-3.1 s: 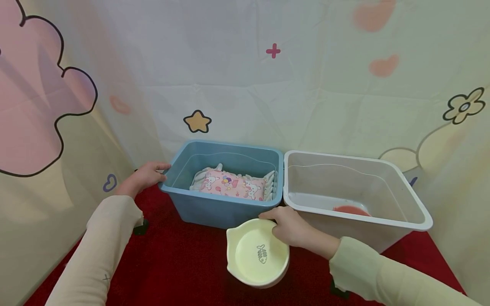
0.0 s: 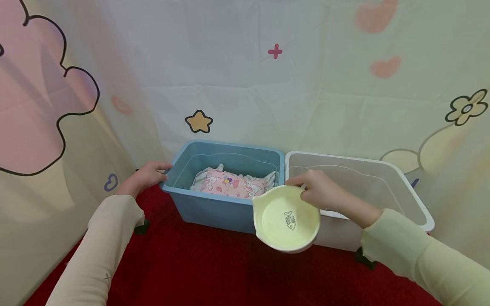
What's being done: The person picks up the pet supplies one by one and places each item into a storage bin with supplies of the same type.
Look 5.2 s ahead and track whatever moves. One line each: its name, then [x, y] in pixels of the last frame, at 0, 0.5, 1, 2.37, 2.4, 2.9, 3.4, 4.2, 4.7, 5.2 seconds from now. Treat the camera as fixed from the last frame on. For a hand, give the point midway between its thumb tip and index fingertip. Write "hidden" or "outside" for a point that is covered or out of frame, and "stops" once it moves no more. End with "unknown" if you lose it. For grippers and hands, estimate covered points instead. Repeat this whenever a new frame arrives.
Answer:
pale yellow cat-shaped pet bowl: [286, 219] [291, 212] [296, 206] [307, 193] [307, 193] [311, 188] [315, 185] [319, 180] stops
right hand: [294, 188] [299, 182] [303, 177] [313, 165] [314, 165] [318, 162] [322, 159] [325, 156] stops

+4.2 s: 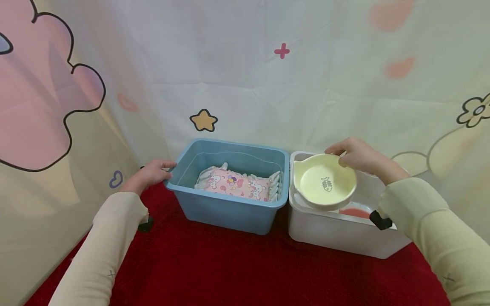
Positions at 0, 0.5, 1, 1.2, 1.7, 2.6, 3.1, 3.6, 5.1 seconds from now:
right hand: [331, 157] [331, 155] [332, 155] [332, 157] [334, 159] [335, 163] [333, 165] stops

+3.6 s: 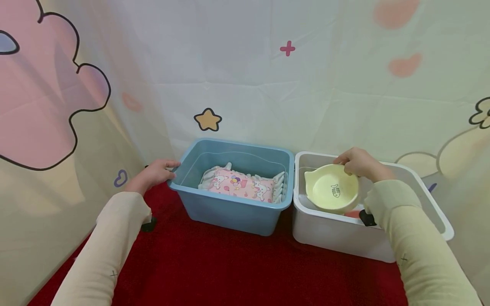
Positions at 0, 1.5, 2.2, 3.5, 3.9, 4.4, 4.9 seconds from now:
pale yellow cat-shaped pet bowl: [332, 189] [334, 189] [332, 190] [326, 194] [325, 196] stops
right hand: [339, 167] [340, 169] [338, 171] [331, 175] [329, 176] [329, 179] [331, 180]

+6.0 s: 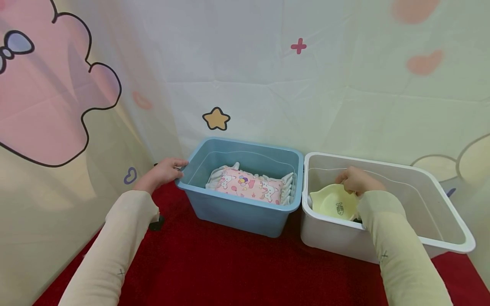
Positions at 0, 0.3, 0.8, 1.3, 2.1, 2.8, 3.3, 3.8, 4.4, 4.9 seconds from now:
pale yellow cat-shaped pet bowl: [335, 206] [335, 206] [333, 208] [331, 208] [331, 209] [330, 210] stops
right hand: [339, 184] [338, 185] [336, 187] [334, 188] [335, 190] [334, 190] [334, 191] [327, 190] [323, 191] [328, 180]

